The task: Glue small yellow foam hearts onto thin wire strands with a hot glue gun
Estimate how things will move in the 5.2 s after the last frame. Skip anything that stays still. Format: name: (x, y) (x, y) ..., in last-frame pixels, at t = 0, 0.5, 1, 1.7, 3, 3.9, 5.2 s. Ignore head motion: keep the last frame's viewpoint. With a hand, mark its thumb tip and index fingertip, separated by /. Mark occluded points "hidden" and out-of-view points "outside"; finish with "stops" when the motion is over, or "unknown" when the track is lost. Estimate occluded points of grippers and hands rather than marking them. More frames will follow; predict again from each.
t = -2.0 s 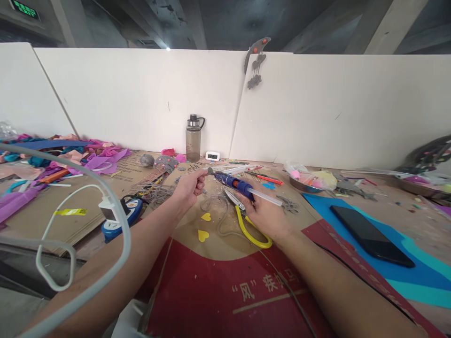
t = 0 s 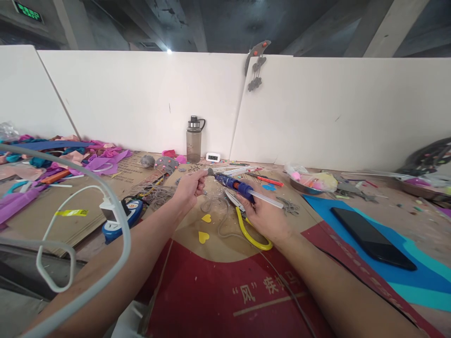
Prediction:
blue hot glue gun: (235, 184) (236, 184) (236, 184) (260, 173) (242, 179) (239, 183) (254, 176)
right hand: (240, 194)/(237, 181) (240, 193)/(236, 181) (239, 194)/(236, 181) (253, 180)/(253, 182) (239, 191)/(238, 188) (239, 193)/(237, 184) (251, 184)/(251, 182)

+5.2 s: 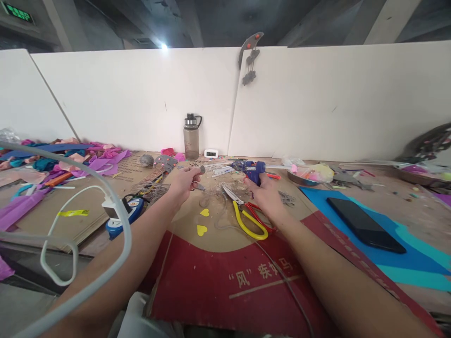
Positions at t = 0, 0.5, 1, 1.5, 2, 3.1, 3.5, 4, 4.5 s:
blue hot glue gun: (250, 170) (254, 180) (251, 182) (252, 182) (253, 183) (256, 187) stops
small grey felt piece: (202, 170) (204, 174) (199, 179) hidden hidden hidden hidden hidden hidden
yellow foam heart: (204, 212) (204, 212) (204, 212) (204, 212) (204, 212) (204, 212) (204, 212) (208, 211) (220, 189)
left hand: (202, 169)/(199, 171) (205, 174)/(202, 173) (202, 178)/(197, 177) (188, 151)/(183, 153) (204, 172)/(202, 170) (217, 158)/(217, 163) (206, 167)/(207, 168) (208, 171)/(211, 172) (216, 187)/(225, 186)
right hand: (247, 178)/(247, 176) (253, 187)/(256, 185) (255, 188)/(261, 188) (256, 188)/(262, 189) (256, 188)/(262, 189) (232, 186)/(230, 191) (211, 205)/(207, 205) (211, 211)/(209, 213) (220, 187)/(223, 190)

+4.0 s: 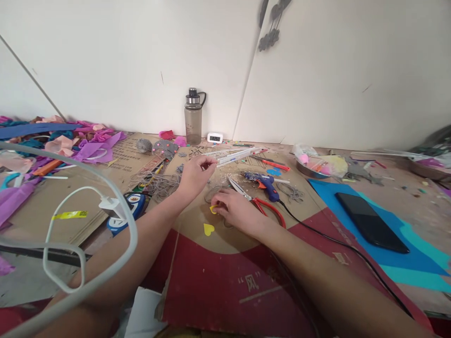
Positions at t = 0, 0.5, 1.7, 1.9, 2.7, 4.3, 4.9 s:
blue hot glue gun: (262, 182) (262, 182) (262, 182) (262, 182) (262, 182) (262, 180) (272, 160)
yellow foam heart: (214, 209) (228, 188) (216, 163) (216, 164) (227, 175) (221, 163) (216, 161)
left hand: (214, 165)/(217, 166) (224, 184)/(233, 183) (219, 162)/(214, 167) (219, 163)/(215, 169) (232, 173)/(225, 179) (224, 163)/(218, 168) (219, 162)/(213, 165)
right hand: (216, 208)/(215, 210) (228, 185)/(230, 187) (230, 183)/(225, 184) (221, 189)/(214, 189) (239, 176)/(236, 178) (266, 187)/(268, 189) (268, 174)/(269, 169)

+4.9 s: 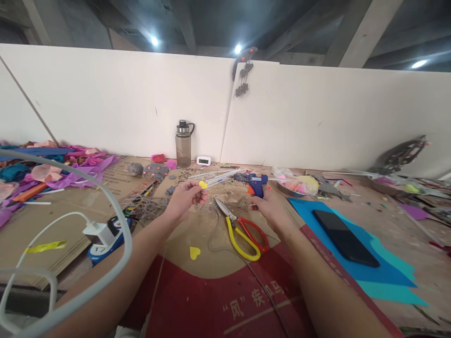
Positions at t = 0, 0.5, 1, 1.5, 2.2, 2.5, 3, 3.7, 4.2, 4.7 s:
blue hot glue gun: (254, 182) (238, 183) (235, 186) (234, 187) (234, 187) (235, 187) (242, 182) (249, 195) (255, 206) hidden
yellow foam heart: (203, 185) (202, 183) (203, 183) (204, 184) (204, 184) (204, 184) (204, 183) (211, 187) (212, 188) (217, 193)
left hand: (206, 186)/(200, 188) (204, 185)/(200, 187) (206, 185)/(201, 188) (206, 185)/(202, 188) (205, 186)/(202, 188) (205, 186)/(202, 188) (206, 185)/(202, 188) (210, 190)/(211, 191) (217, 192)/(213, 194) (219, 195)/(214, 197)
right hand: (250, 196)/(252, 191) (238, 197)/(237, 195) (235, 200)/(233, 195) (235, 201)/(232, 191) (235, 201)/(233, 191) (235, 201)/(235, 195) (241, 195)/(241, 193) (231, 194)/(228, 191) (215, 198)/(213, 200) (233, 192)/(234, 193)

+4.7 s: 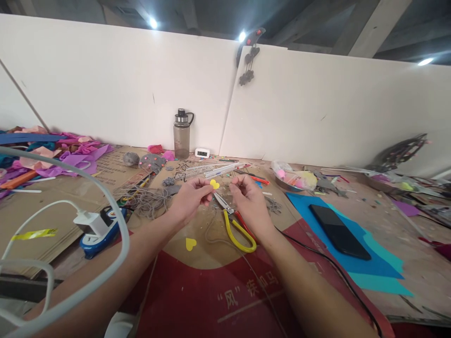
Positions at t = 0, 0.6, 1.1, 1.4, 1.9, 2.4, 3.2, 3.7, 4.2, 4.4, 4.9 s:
yellow foam heart: (215, 185) (219, 187) (220, 188) (218, 188) (218, 189) (219, 190) (219, 189) (219, 190) (217, 190) (217, 190) (221, 192)
left hand: (217, 187)/(211, 189) (221, 191)/(221, 192) (224, 193)/(223, 194) (223, 191)/(221, 195) (222, 190)/(217, 195) (223, 192)/(217, 195) (223, 192)/(218, 197) (223, 193)/(219, 197) (221, 193)/(217, 197) (221, 192)/(218, 197) (222, 189)/(223, 197)
right hand: (231, 184)/(232, 186) (228, 189)/(223, 191) (229, 190)/(224, 192) (227, 191)/(223, 190) (228, 190)/(224, 193) (227, 190)/(227, 197) stops

